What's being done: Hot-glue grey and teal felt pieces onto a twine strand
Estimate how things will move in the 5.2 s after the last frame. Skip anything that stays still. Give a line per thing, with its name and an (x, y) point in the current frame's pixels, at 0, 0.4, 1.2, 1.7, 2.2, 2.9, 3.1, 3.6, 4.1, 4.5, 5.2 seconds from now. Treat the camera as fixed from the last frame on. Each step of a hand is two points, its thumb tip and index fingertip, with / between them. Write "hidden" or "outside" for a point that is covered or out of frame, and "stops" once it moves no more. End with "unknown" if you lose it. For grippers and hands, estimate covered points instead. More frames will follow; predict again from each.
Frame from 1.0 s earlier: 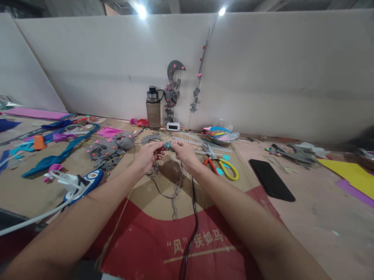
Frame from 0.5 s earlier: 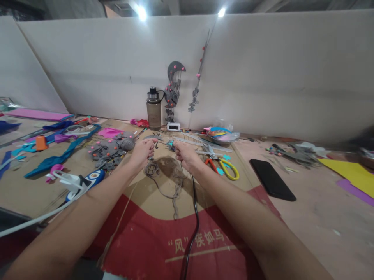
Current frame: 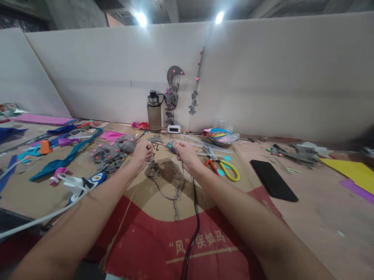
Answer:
grey and teal felt piece on twine strand: (170, 145) (169, 147) (165, 151) (167, 149) (166, 151) (165, 147) (162, 145) (154, 141) (149, 138) (151, 140) (154, 141)
blue hot glue gun: hidden hidden hidden hidden hidden hidden hidden (184, 157) (183, 152) (178, 135) (171, 140)
left hand: (153, 142)/(147, 149) (164, 144)/(166, 148) (167, 149)/(166, 151) (169, 149)/(169, 150) (167, 151)/(166, 152) (165, 147)/(165, 148) (162, 145)/(161, 145) (153, 140)/(152, 140) (151, 139)/(149, 139) (151, 140)/(150, 141) (152, 141)/(151, 141)
right hand: (172, 144)/(175, 148) (172, 146)/(172, 148) (168, 150)/(169, 152) (169, 149)/(170, 151) (169, 151)/(169, 153) (168, 150)/(170, 144) (166, 151)/(170, 144) (180, 140)/(179, 146) (182, 157)/(184, 157) (174, 147)/(173, 140) (169, 150)/(167, 143)

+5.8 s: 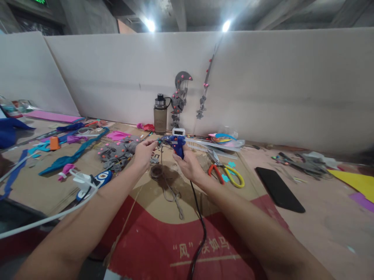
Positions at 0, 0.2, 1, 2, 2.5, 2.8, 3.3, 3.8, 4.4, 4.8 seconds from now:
grey and teal felt piece on twine strand: (160, 142) (160, 142) (159, 142) (160, 143) (157, 141) (163, 142) (169, 142) (172, 145) (176, 146) (172, 151)
blue hot glue gun: (178, 142) (178, 142) (180, 141) (185, 140) (187, 140) (185, 150) hidden hidden hidden hidden
left hand: (159, 142)/(157, 143) (159, 142)/(158, 143) (159, 142)/(157, 143) (159, 143)/(158, 143) (158, 142)/(155, 142) (162, 143)/(161, 143) (168, 143)/(166, 143) (174, 147)/(169, 146) (172, 143)/(174, 147) (172, 144)/(170, 151)

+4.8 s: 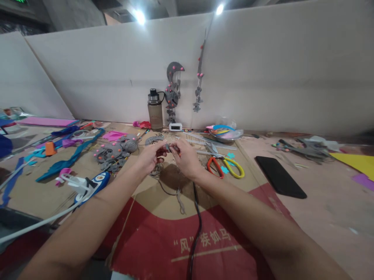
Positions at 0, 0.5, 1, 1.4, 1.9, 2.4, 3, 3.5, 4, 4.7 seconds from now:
left hand: (167, 140)/(165, 148) (171, 148)/(171, 146) (165, 146)/(162, 146) (170, 147)/(168, 142) (171, 147)/(167, 145) (172, 147)/(166, 147) (173, 147)/(164, 147) (168, 148)/(161, 142) (169, 150)/(164, 142) (171, 147)/(166, 144)

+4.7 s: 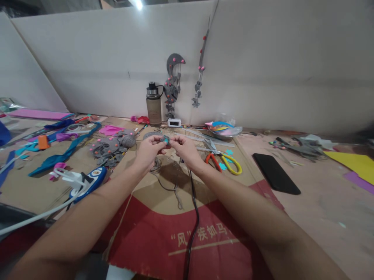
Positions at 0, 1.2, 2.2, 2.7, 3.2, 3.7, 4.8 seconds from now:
grey and teal felt piece on twine strand: (166, 140) (167, 142) (168, 143) (171, 142) (168, 144) (146, 137) (158, 136)
blue hot glue gun: hidden hidden hidden hidden (189, 145) (189, 145) (183, 150)
left hand: (170, 143)/(164, 140) (168, 141)/(163, 141) (170, 142)/(166, 143) (173, 146)/(171, 143) (169, 143)/(166, 144) (146, 133)/(144, 133) (158, 134)/(157, 133)
right hand: (171, 141)/(170, 143) (170, 141)/(171, 146) (170, 143)/(172, 147) (174, 142)/(174, 146) (169, 146)/(169, 146) (178, 138)/(176, 143) (179, 150)/(186, 150)

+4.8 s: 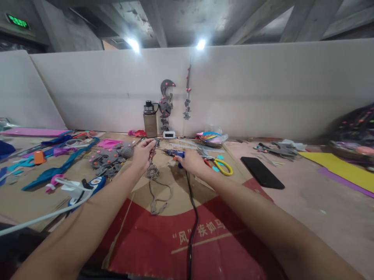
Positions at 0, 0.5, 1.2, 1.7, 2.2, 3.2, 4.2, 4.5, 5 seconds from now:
grey and teal felt piece on twine strand: (156, 143) (159, 142) (156, 142) (158, 143) (158, 143) (157, 143) (163, 143) (164, 145) (165, 146)
blue hot glue gun: (179, 156) (181, 145) (179, 146) (178, 146) (178, 147) (182, 150) (173, 154) (169, 156) (169, 156)
left hand: (157, 141)/(155, 141) (160, 142)/(158, 142) (157, 143)/(156, 144) (158, 144)/(157, 144) (159, 144)/(158, 144) (158, 145)/(155, 145) (165, 145)/(163, 145) stops
right hand: (176, 156)/(182, 157) (183, 155)/(184, 151) (174, 152)/(174, 149) (173, 154)/(174, 152) (173, 155)/(174, 153) (179, 152)/(181, 157) (166, 146)/(167, 148) (168, 146)/(168, 150) (168, 147)/(169, 150)

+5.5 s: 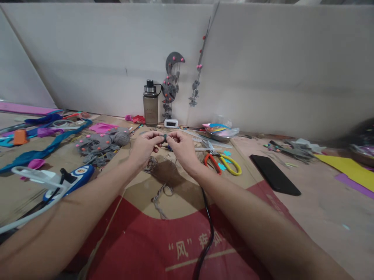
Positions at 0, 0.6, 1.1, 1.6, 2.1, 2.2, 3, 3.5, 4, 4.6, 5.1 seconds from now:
grey and teal felt piece on twine strand: (165, 137) (166, 140) (166, 142) (165, 142) (166, 143) (165, 143) (134, 126) (156, 129) (161, 133) (161, 134) (151, 130)
blue hot glue gun: (169, 148) (169, 148) (169, 148) (169, 148) (169, 148) (169, 148) (169, 148) (169, 148) (169, 148) (169, 148) (181, 146)
left hand: (167, 138)/(164, 138) (167, 141)/(166, 142) (168, 142)/(166, 143) (167, 142)/(164, 143) (168, 141)/(165, 144) (166, 141)/(164, 143) (135, 124)/(132, 127) (156, 128)/(154, 129) (160, 133)/(158, 133) (161, 134)/(158, 135) (149, 127)/(147, 128)
right hand: (168, 137)/(168, 138) (169, 140)/(169, 144) (169, 142)/(170, 145) (168, 143)/(168, 146) (170, 142)/(170, 146) (168, 142)/(168, 146) (171, 145)/(173, 152) (180, 150)/(184, 146) (166, 143)/(172, 138) (177, 134)/(178, 141) (181, 150)/(183, 150)

